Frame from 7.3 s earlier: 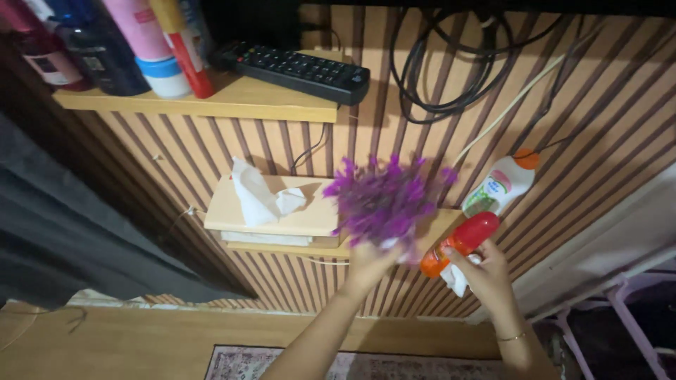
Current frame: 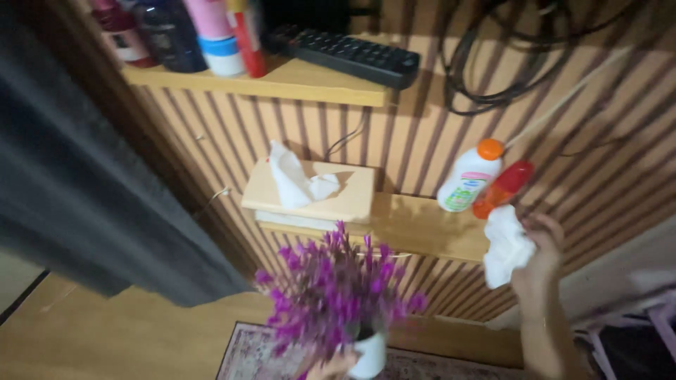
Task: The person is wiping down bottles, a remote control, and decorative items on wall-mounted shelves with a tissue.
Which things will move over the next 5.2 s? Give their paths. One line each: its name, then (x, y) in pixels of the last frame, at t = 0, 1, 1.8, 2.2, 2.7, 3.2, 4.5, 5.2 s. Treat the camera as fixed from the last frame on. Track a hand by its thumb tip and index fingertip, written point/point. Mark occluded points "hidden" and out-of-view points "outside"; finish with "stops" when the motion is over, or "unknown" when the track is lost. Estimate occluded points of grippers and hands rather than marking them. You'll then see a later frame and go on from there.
purple flowers in white pot: hidden (327, 245) (382, 263) (388, 273) (383, 262) (373, 256) (370, 264) (369, 274)
crumpled white wiping tissue: (506, 245) (365, 286) (433, 273) (444, 284) (530, 320) (440, 248) (563, 291) (432, 268)
right hand: (520, 231)/(520, 222) (370, 316)/(360, 292) (408, 292)/(408, 259) (423, 293)/(426, 275) (435, 305)/(464, 276) (431, 252)/(427, 249) (538, 348)/(537, 319) (448, 246)/(435, 247)

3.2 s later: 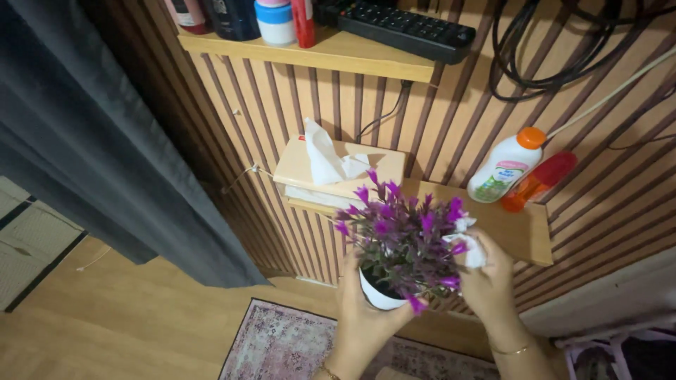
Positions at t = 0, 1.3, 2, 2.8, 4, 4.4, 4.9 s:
purple flowers in white pot: (401, 245) (393, 255) (391, 265) (386, 227) (372, 237) (416, 272) (363, 229)
crumpled white wiping tissue: (467, 245) (595, 299) (456, 265) (371, 324) (427, 268) (421, 267) (415, 266)
left hand: (426, 299)/(375, 248) (396, 303)/(380, 270) (383, 315)/(381, 283) (393, 267)/(389, 251) (374, 268)/(383, 255) (384, 298)/(362, 263) (379, 277)/(377, 252)
right hand: (457, 248)/(453, 245) (562, 354)/(564, 325) (474, 244)/(460, 244) (363, 336)/(368, 323) (430, 261)/(418, 254) (435, 287)/(410, 282) (416, 268)/(418, 247)

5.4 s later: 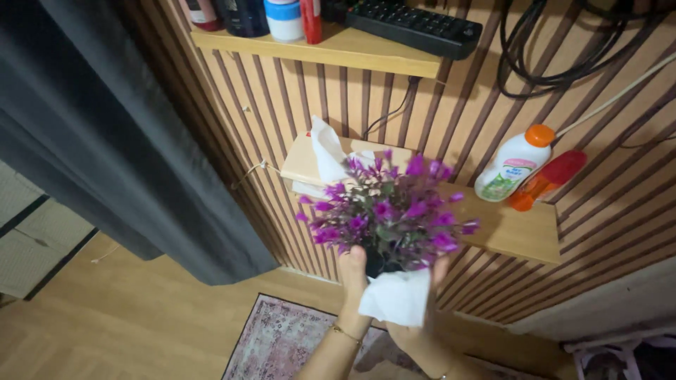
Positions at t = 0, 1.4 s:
purple flowers in white pot: (391, 224) (413, 225)
crumpled white wiping tissue: (398, 297) (475, 262)
left hand: (355, 251)/(378, 244) (420, 277)/(413, 257)
right hand: (382, 296)/(386, 274) (468, 261)/(492, 235)

